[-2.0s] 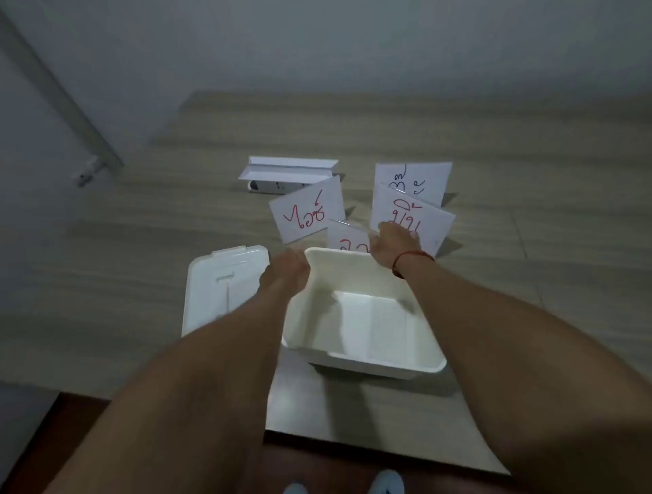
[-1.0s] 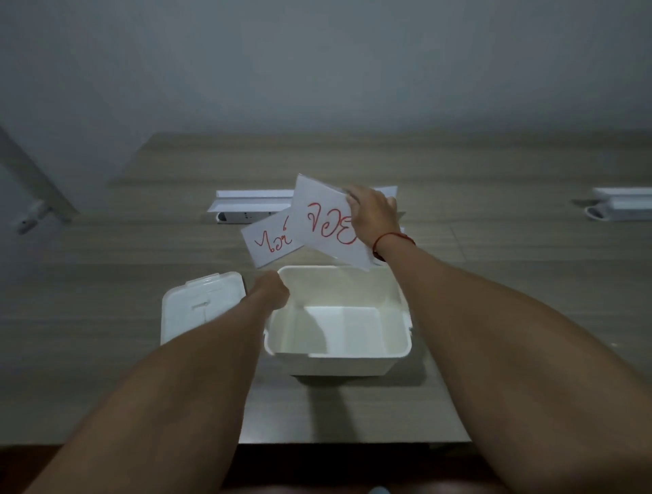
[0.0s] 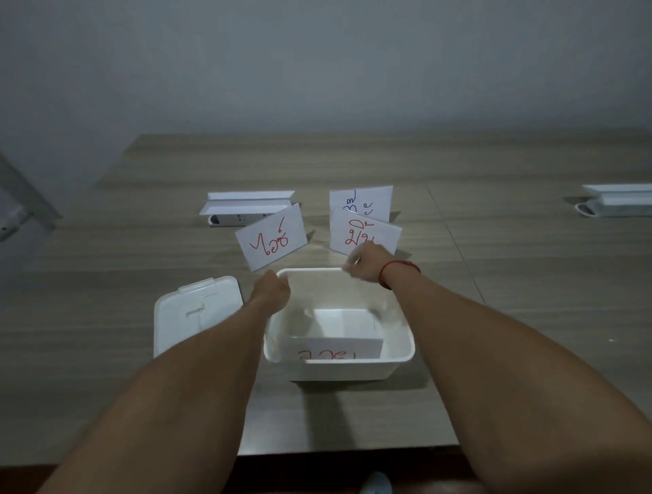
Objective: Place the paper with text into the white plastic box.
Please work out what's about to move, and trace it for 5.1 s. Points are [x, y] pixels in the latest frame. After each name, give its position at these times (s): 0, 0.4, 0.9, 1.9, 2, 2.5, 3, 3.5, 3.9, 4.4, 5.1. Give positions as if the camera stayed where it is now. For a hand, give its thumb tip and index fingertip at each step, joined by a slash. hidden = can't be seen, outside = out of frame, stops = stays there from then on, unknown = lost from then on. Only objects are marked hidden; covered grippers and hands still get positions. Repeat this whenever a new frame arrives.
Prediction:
white paper card with red text มิ้น: [365, 233] [360, 231] [355, 232] [345, 292] [342, 305] [338, 303] [334, 301] [334, 301] [334, 301] hidden hidden
white paper card with red text ไอซ์: [272, 237] [272, 237] [272, 237] [272, 237] [272, 237] [277, 235] [276, 239] [284, 223] [331, 206] [338, 300] hidden
white plastic box: [339, 325] [343, 306] [346, 295] [346, 298] [344, 298] [345, 300] [338, 285] [338, 285] [342, 284] [339, 289] [328, 262]
left hand: [283, 273]/[275, 282] [281, 256]/[281, 266] [289, 244]/[288, 254] [284, 273]/[284, 266] [285, 275]/[284, 267] [270, 239]/[267, 248] [269, 223]/[262, 225] [273, 218]/[271, 209] [316, 173]/[308, 180] [332, 268]/[314, 283] [274, 234]/[272, 227]
right hand: [345, 266]/[351, 269] [366, 230]/[372, 220] [368, 230]/[367, 229] [347, 269]/[345, 274] [343, 289]/[341, 290] [329, 262]/[331, 247] [319, 254]/[324, 250] [342, 242]/[338, 242] [384, 249]/[377, 236] [391, 258]/[390, 247] [374, 224]/[368, 219]

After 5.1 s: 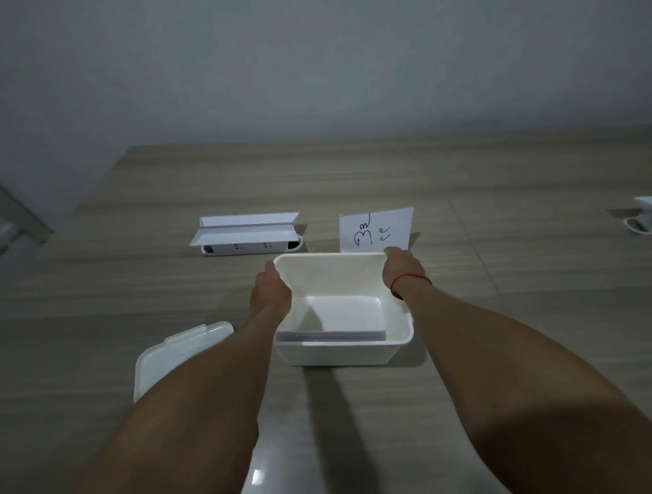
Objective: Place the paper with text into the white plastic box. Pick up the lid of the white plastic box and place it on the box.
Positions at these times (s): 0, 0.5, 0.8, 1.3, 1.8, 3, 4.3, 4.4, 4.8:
white paper card with blue text: [376, 231] [376, 224] [375, 226] [372, 201] [354, 251] [315, 321] hidden hidden hidden
white plastic box: [341, 310] [337, 279] [339, 277] [339, 286] [332, 308] [332, 312] [323, 329] stops
white plastic lid with handle: [181, 355] [181, 355] [181, 355] [181, 355] [181, 355] [181, 355] [197, 404] [180, 377] [105, 299]
left hand: [275, 278]/[273, 267] [274, 248]/[262, 263] [273, 248]/[262, 265] [274, 271]/[267, 267] [273, 306]/[268, 291] [266, 304]/[268, 296] [132, 412]/[130, 435] [126, 401]/[120, 413] [40, 355]/[44, 336]
right hand: [396, 263]/[388, 254] [367, 227]/[365, 209] [365, 219]/[360, 216] [369, 188]/[360, 181] [339, 218]/[329, 218] [329, 312]/[331, 323] [199, 379]/[234, 375] [186, 344]/[221, 348] [135, 205]/[125, 246]

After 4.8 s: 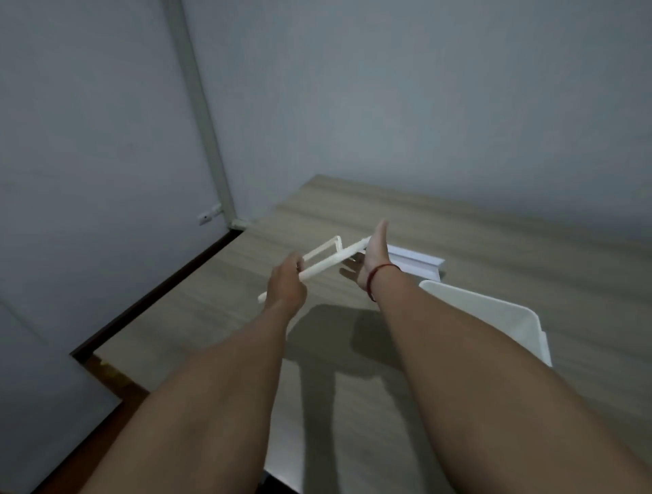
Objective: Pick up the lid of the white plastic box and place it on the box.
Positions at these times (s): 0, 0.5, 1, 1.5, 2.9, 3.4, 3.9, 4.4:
white plastic lid with handle: [317, 267] [352, 268] [395, 273] [470, 311] [468, 328] stops
left hand: [290, 283]/[300, 273] [334, 289]/[333, 285] [335, 253]/[324, 264] [423, 283]/[407, 290] [426, 297]/[406, 297] [422, 297]/[418, 309] [439, 286]/[412, 295] [447, 310]/[413, 293]
right hand: [380, 214]/[353, 237] [384, 250]/[394, 261] [446, 259]/[447, 273] [546, 305]/[551, 318] [537, 329]/[538, 351] [540, 330]/[552, 348] [533, 310]/[543, 337] [526, 334]/[550, 343]

